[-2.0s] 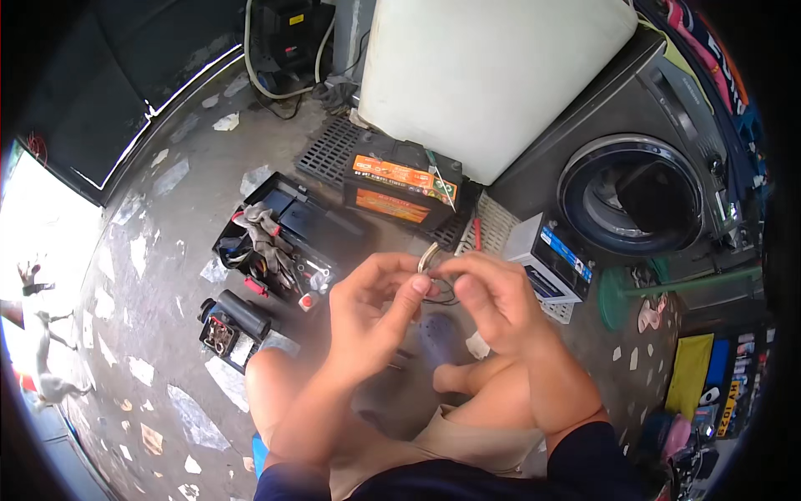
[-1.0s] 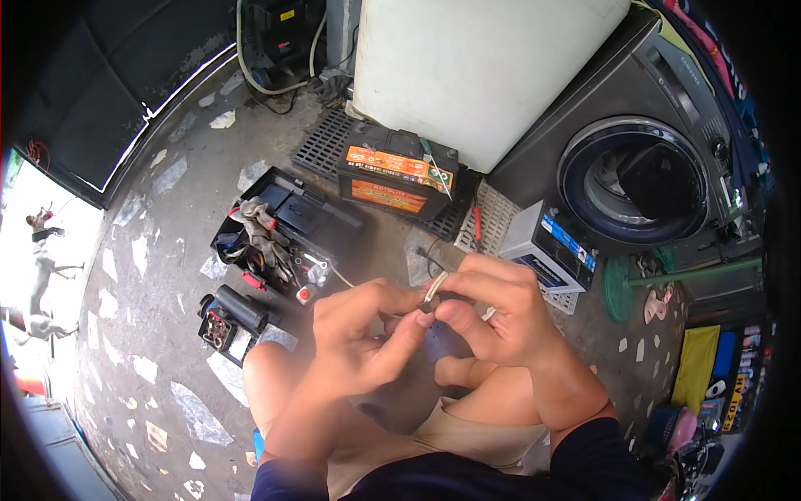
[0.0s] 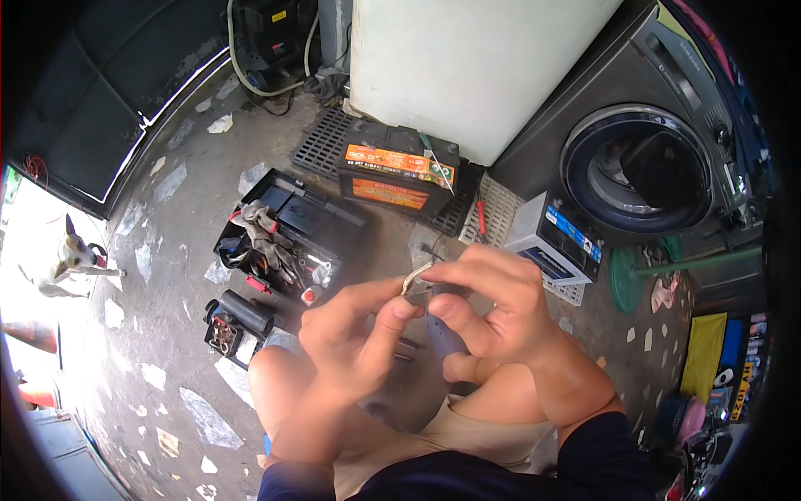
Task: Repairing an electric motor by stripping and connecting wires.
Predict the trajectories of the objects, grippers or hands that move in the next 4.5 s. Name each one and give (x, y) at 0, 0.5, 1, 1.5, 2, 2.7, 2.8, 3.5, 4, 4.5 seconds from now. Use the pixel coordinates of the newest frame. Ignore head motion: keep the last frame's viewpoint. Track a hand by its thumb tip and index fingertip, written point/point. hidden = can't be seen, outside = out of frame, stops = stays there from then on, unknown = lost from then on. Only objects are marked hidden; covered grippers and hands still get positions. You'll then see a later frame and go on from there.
short white electrical wire: (409, 281) (438, 313) (411, 283) (411, 299) (400, 292) (421, 301) (409, 293) (407, 291) (409, 304) (419, 289)
red and black utility knife: (438, 288) (472, 271) (428, 302) (426, 310) (420, 304) (461, 288) (458, 288) (417, 298) (416, 312) (437, 298)
left hand: (404, 296)/(404, 284) (426, 320)/(430, 312) (396, 298)/(399, 281) (402, 314)/(395, 293) (389, 310)/(386, 292) (411, 300)/(405, 289) (409, 294)/(403, 283) (393, 304)/(392, 288) (401, 320)/(387, 299) (405, 304)/(396, 292)
right hand: (426, 310)/(431, 271) (450, 283)/(444, 303) (429, 314)/(426, 293) (414, 326)/(420, 294) (405, 321)/(418, 286) (429, 305)/(433, 301) (428, 297)/(431, 293) (410, 311)/(415, 284) (404, 327)/(406, 278) (408, 333)/(408, 272)

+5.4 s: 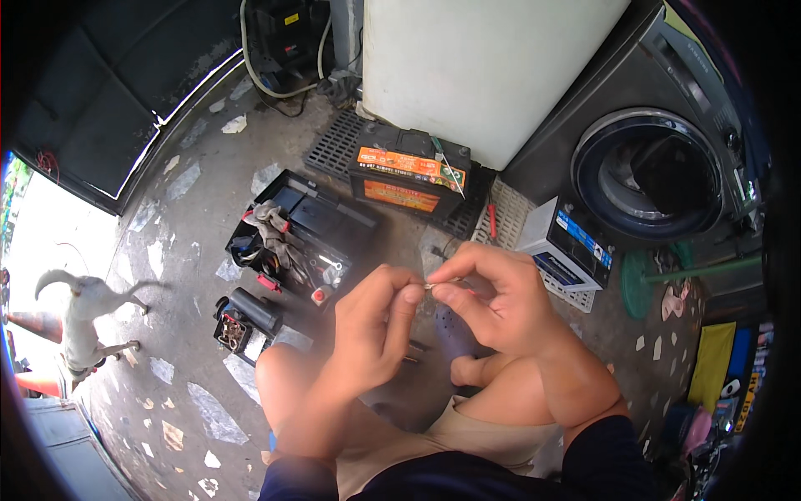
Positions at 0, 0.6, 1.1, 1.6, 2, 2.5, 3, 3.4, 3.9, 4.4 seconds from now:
short white electrical wire: (427, 287) (400, 377) (426, 405) (446, 425) (459, 438) (375, 409) (258, 346) (273, 342) (279, 343) (296, 338)
red and black utility knife: (428, 362) (425, 386) (409, 437) (395, 307) (340, 299) (359, 307) (323, 323) (277, 343) (285, 341) (302, 291)
left hand: (417, 288)/(418, 283) (395, 379)/(392, 375) (367, 453)/(353, 450) (432, 461)/(426, 447) (469, 446)/(464, 431) (328, 403)/(354, 402) (271, 359)/(254, 352) (279, 357)/(271, 351) (288, 358)/(272, 353) (306, 348)/(303, 344)
right hand: (439, 292)/(438, 278) (417, 384)/(411, 375) (383, 454)/(392, 448) (371, 315)/(383, 321) (332, 307)/(333, 313) (353, 302)/(348, 316) (267, 339)/(259, 337) (277, 357)/(264, 347) (286, 355)/(271, 347) (287, 333)/(280, 318)

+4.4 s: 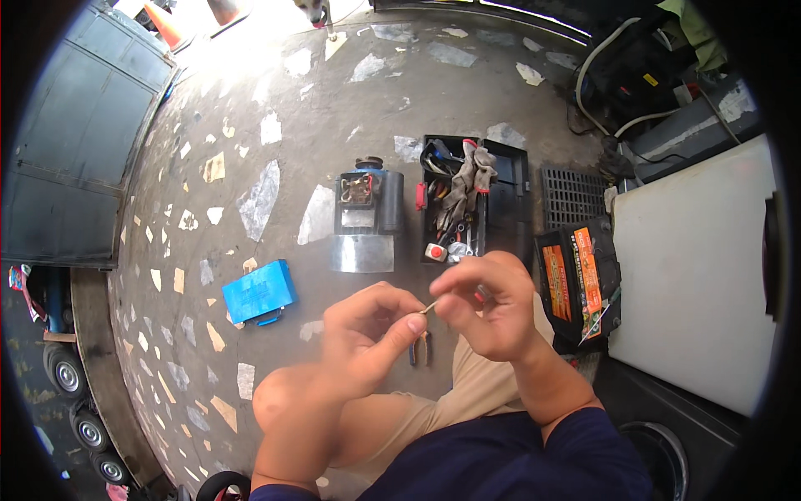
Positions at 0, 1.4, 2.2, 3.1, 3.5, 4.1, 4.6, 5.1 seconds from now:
short white electrical wire: (428, 308) (418, 338) (419, 334) (419, 325) (413, 340) (415, 344) (416, 320) (419, 330)
red and black utility knife: (479, 298) (471, 340) (474, 340) (442, 348) (428, 351) (424, 355) (470, 324) hidden
left hand: (422, 320)/(423, 313) (411, 348)/(412, 337) (411, 338)/(418, 336) (407, 339)/(411, 328) (405, 353)/(404, 343) (409, 359)/(404, 348) (399, 332)/(402, 320) (410, 334)/(417, 320)
right hand: (434, 305)/(439, 282) (431, 339)/(436, 327) (426, 342)/(431, 330) (437, 357)/(432, 344) (415, 362)/(437, 347) (408, 367)/(435, 352) (422, 339)/(431, 320) (426, 331)/(433, 330)

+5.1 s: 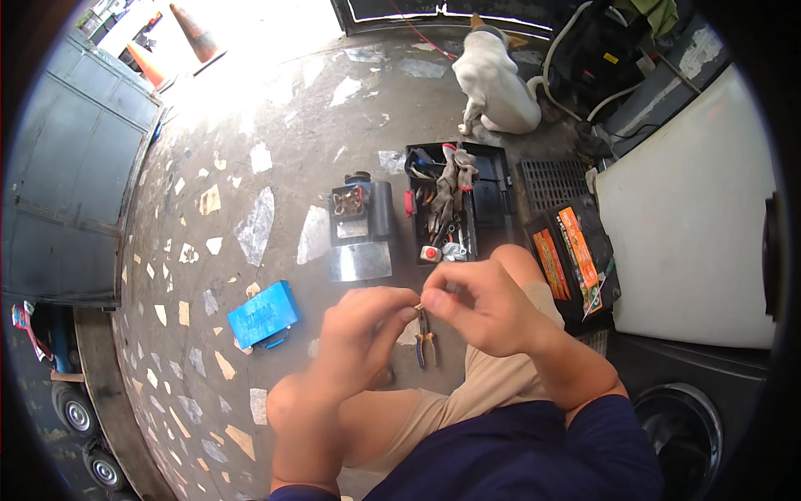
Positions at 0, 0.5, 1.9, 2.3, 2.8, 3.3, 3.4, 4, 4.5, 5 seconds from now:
short white electrical wire: (417, 307) hidden (402, 324) (403, 327) (408, 330) (407, 329) (405, 329) (422, 329) (416, 321) (417, 324)
red and black utility knife: hidden hidden (428, 320) (426, 327) (428, 332) (424, 332) (422, 331) (448, 223) (459, 296) (457, 296)
left hand: (409, 313)/(413, 299) (431, 347)/(437, 340) (407, 334)/(397, 318) (407, 340)/(395, 326) (408, 344)/(400, 325) (409, 342)/(400, 328) (409, 343)/(399, 329) (412, 334)/(400, 330) (396, 330)/(403, 318) (411, 335)/(411, 318)
right hand: (422, 305)/(429, 306) (440, 349)/(453, 348) (436, 327)/(433, 294) (436, 331)/(434, 302) (450, 338)/(444, 311) (442, 337)/(445, 312) (444, 336)/(442, 311) (455, 245)/(458, 230) (423, 312)/(423, 308) (429, 308)/(423, 318)

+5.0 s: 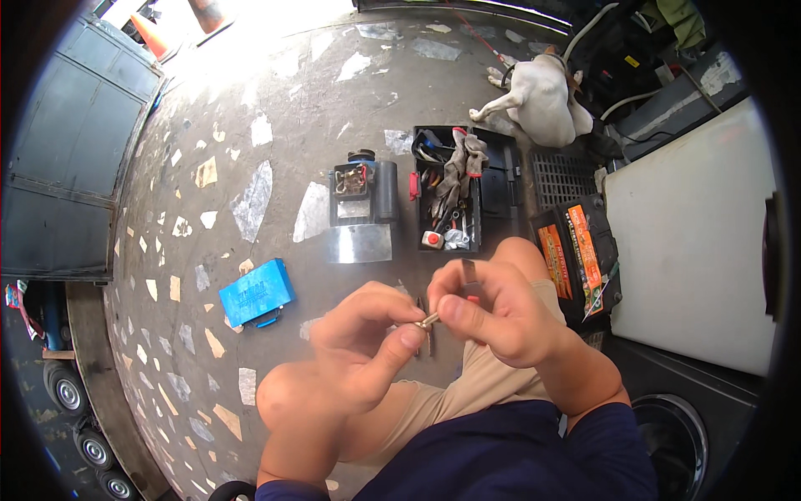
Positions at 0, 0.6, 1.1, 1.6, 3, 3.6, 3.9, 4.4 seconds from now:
short white electrical wire: (427, 321) (417, 294) (396, 276) (355, 280) (425, 286) (435, 279) (476, 255) (410, 252)
red and black utility knife: (472, 293) (438, 282) (424, 308) (428, 300) (494, 320) hidden hidden hidden
left hand: (418, 333)/(420, 314) (415, 304)/(418, 277) (411, 317)/(413, 294) (418, 306)/(419, 292) (422, 315)/(426, 298) (424, 299)/(438, 301) (429, 294)/(441, 298) (406, 280)/(419, 283)
right hand: (441, 305)/(433, 315) (445, 299)/(427, 261) (435, 319)/(426, 282) (442, 327)/(435, 282) (444, 307)/(437, 292) (434, 322)/(436, 299) (438, 327)/(435, 307) (424, 303)/(422, 286)

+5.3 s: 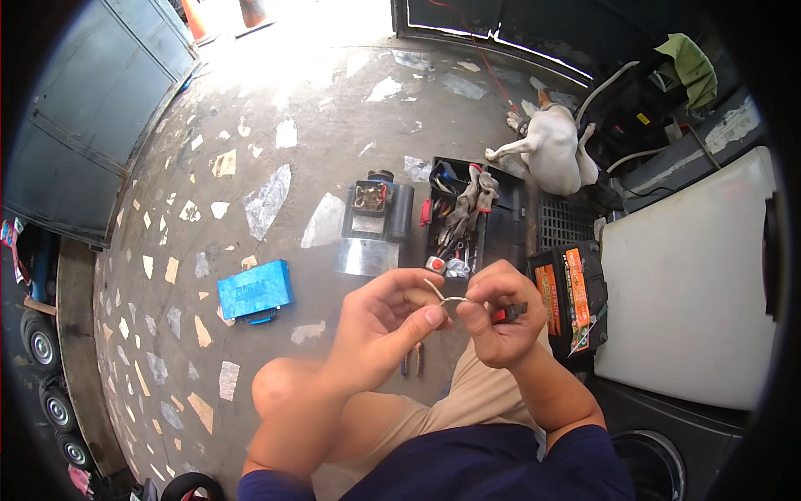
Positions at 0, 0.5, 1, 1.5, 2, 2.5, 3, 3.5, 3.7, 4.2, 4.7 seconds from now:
short white electrical wire: (443, 301) (445, 303) (424, 293) (436, 308) (446, 309) (454, 345) (374, 296) (426, 305) (422, 305) (409, 291) (429, 308)
red and black utility knife: (506, 314) (486, 360) (457, 312) hidden hidden hidden hidden hidden hidden hidden hidden
left hand: (439, 308)/(441, 274) (441, 313)/(447, 309) (429, 306)/(429, 295) (433, 322)/(432, 305) (438, 321)/(438, 313) (447, 352)/(446, 341) (384, 313)/(385, 299) (419, 314)/(417, 302) (416, 312)/(411, 300) (400, 298)/(402, 288) (418, 310)/(429, 311)
right hand: (459, 303)/(472, 292) (480, 291)/(459, 295) (454, 326)/(461, 292) (445, 329)/(461, 291) (453, 331)/(467, 289) (465, 360)/(471, 348) (541, 314)/(543, 319) (441, 320)/(447, 292) (455, 305)/(463, 294) (454, 305)/(449, 265) (438, 302)/(446, 289)

